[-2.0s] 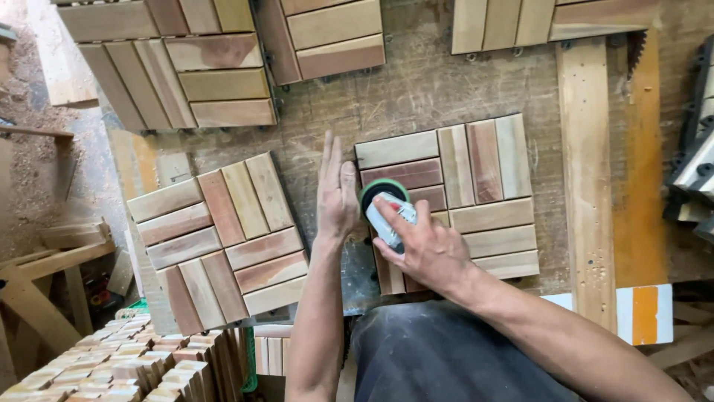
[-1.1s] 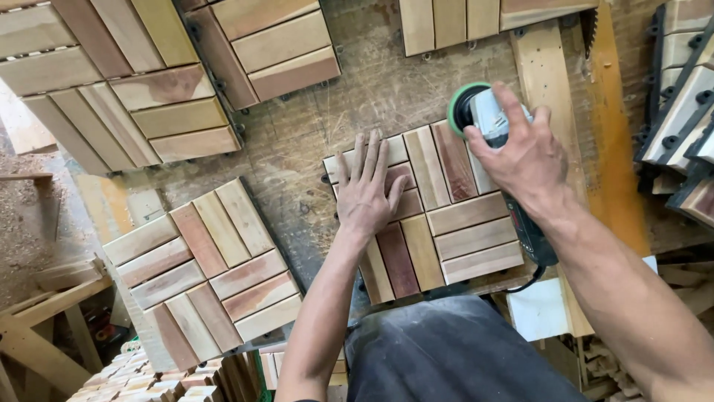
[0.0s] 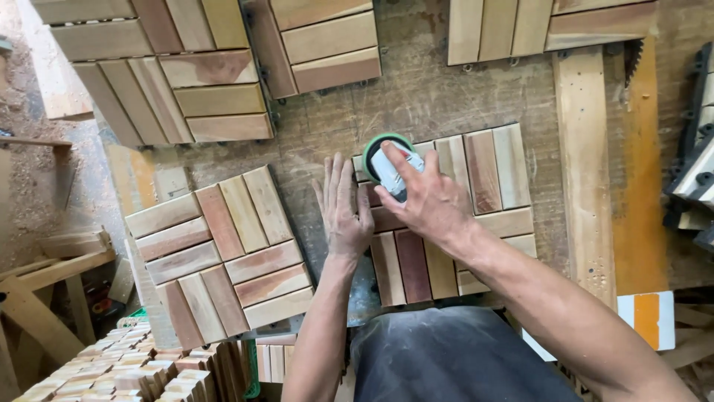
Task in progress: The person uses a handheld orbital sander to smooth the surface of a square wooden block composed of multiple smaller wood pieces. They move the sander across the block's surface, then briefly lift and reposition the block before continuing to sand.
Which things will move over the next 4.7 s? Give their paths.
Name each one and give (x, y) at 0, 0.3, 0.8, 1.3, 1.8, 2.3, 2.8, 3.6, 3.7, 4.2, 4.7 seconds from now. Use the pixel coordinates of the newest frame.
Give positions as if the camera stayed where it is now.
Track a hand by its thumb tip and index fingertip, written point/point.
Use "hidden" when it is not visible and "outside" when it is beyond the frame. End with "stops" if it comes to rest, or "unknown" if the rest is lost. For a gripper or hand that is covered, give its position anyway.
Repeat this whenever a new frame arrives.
handheld sander with green pad: (396, 174) (499, 146) (549, 210) (515, 265) (519, 257) (567, 249) (482, 260) (527, 264) (501, 268) (535, 281) (552, 265)
left hand: (365, 186)/(350, 161) (423, 181)/(412, 149) (455, 175)/(441, 127) (476, 177)/(471, 127) (471, 174)/(470, 129) stops
right hand: (382, 188)/(387, 144) (475, 158)/(499, 114) (527, 210)/(562, 173) (488, 273)/(523, 239) (496, 265)/(528, 233) (538, 251)/(589, 221) (455, 273)/(485, 235) (501, 275)/(544, 239) (474, 284)/(509, 247) (512, 293)/(548, 259) (527, 272)/(567, 240)

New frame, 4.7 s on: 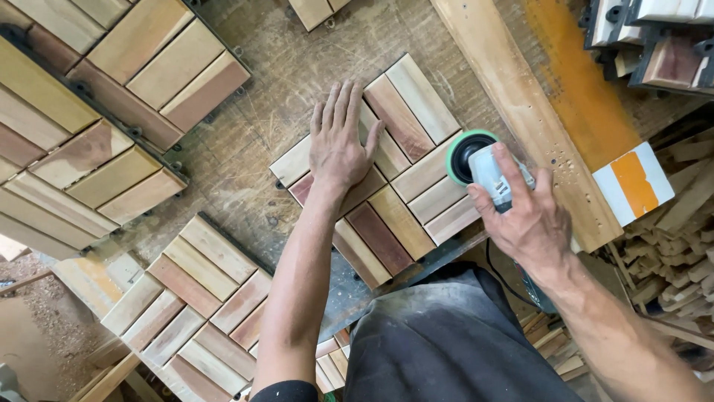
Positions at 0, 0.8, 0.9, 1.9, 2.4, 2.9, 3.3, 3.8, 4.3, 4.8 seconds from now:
handheld sander with green pad: (495, 180) (475, 194) (492, 185) (483, 164) (437, 169) (413, 102) (380, 102) (439, 167) (442, 192) (463, 214)
left hand: (381, 122)/(359, 84) (384, 123)/(360, 84) (383, 123)/(360, 85) (368, 118)/(357, 86) (344, 132)/(349, 103) (333, 136)/(328, 101) (317, 126)/(307, 97) (321, 123)/(316, 95) (348, 125)/(341, 100) (445, 130)/(454, 84)
right hand: (474, 198)/(499, 147) (457, 213)/(473, 168) (473, 200)/(492, 155) (460, 178)/(484, 131) (424, 194)/(435, 138) (392, 115)/(407, 58) (366, 122)/(365, 64) (425, 189)/(433, 137) (427, 213)/(439, 166) (442, 237)/(465, 186)

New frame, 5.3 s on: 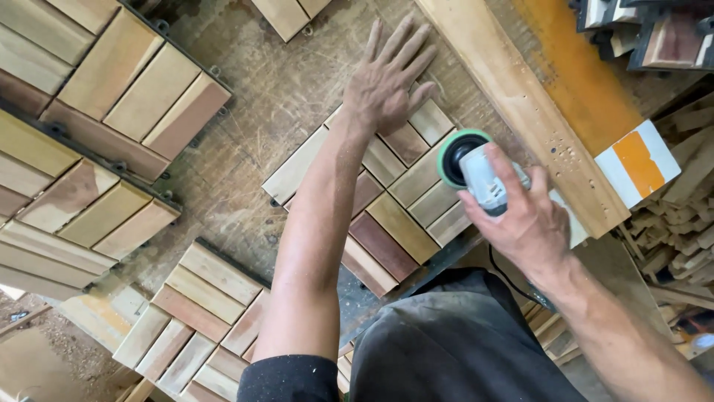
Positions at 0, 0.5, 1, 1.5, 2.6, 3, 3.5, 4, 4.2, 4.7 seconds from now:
handheld sander with green pad: (488, 181) (480, 172) (429, 195) (419, 195) (489, 236) (490, 242) (480, 250) (467, 263) (510, 230) (479, 246)
left hand: (437, 89)/(436, 49) (386, 164)/(387, 121) (357, 142)/(350, 108) (351, 136)/(345, 103) (352, 138)/(340, 104) (428, 164)/(416, 112) (439, 160)/(429, 107) (437, 159)/(429, 107) (437, 160)/(429, 108) (430, 152)/(429, 108)
right hand: (461, 208)/(489, 153) (456, 199)/(480, 142) (413, 226)/(425, 170) (404, 224)/(411, 171) (468, 269)/(488, 217) (470, 272)/(490, 222) (463, 276)/(478, 232) (455, 288)/(470, 247) (486, 260)/(509, 210) (463, 273)/(478, 228)

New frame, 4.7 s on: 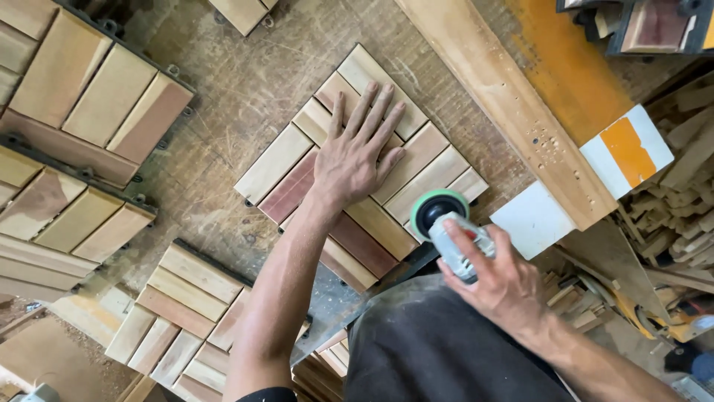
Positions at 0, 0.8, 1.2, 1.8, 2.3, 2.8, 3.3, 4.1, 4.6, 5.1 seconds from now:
handheld sander with green pad: (459, 243) (411, 257) (362, 184) (410, 256) (365, 238) (374, 272) (324, 248) (300, 229) (369, 273) (362, 274)
left hand: (407, 147)/(404, 100) (318, 181)/(294, 153) (298, 206)/(270, 186) (301, 200)/(272, 181) (284, 262)/(264, 232) (265, 302)/(271, 244) (246, 322)/(256, 262) (245, 322)/(257, 261) (245, 308)/(259, 252) (248, 301)/(260, 251)
right hand: (443, 270)/(455, 226) (413, 277)/(390, 247) (370, 214)/(335, 171) (420, 274)/(387, 252) (382, 263)/(340, 230) (395, 295)/(350, 273) (348, 269)/(296, 243) (327, 251)/(275, 221) (394, 288)/(345, 275) (389, 288)/(339, 278)

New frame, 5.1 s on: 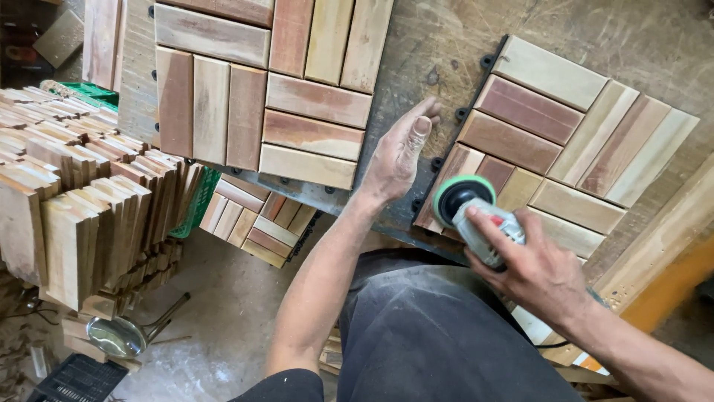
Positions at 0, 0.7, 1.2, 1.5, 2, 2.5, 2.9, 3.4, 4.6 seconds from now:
handheld sander with green pad: (484, 227) (528, 155) (510, 162) (463, 217) (533, 119) (478, 196) (491, 250) (628, 164) (653, 250)
left hand: (425, 123)/(434, 98) (474, 93)/(490, 63) (555, 52)/(541, 36) (547, 46)/(546, 36) outside/(523, 3) (495, 4)/outside (513, 22)/(527, 9) (518, 74)/(526, 34) (539, 227)/(563, 172)
right hand: (471, 255)/(476, 208) (497, 192)/(524, 122) (480, 196)/(508, 131) (442, 251)/(452, 199) (505, 128)/(535, 69) (451, 223)/(473, 169) (464, 278)/(483, 234) (598, 163)/(648, 116) (612, 252)/(678, 220)

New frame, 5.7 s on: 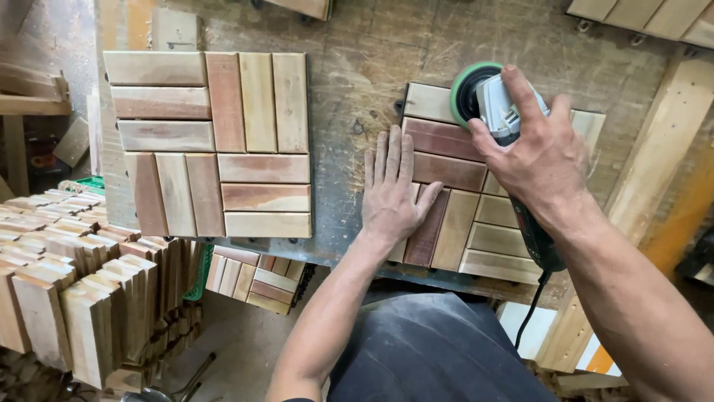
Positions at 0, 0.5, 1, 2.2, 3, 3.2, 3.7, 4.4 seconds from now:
handheld sander with green pad: (505, 116) (434, 137) (436, 147) (575, 194) (593, 176) (606, 188) (583, 206) (550, 147)
left hand: (442, 184)/(406, 138) (424, 222)/(390, 185) (425, 226)/(389, 189) (437, 150)/(408, 98) (431, 140)/(407, 89) stops
right hand: (473, 125)/(509, 71) (411, 161)/(430, 97) (413, 171)/(431, 108) (540, 202)/(613, 151) (553, 177)/(633, 157) (566, 187)/(646, 163) (557, 207)/(594, 195) (519, 154)/(586, 139)

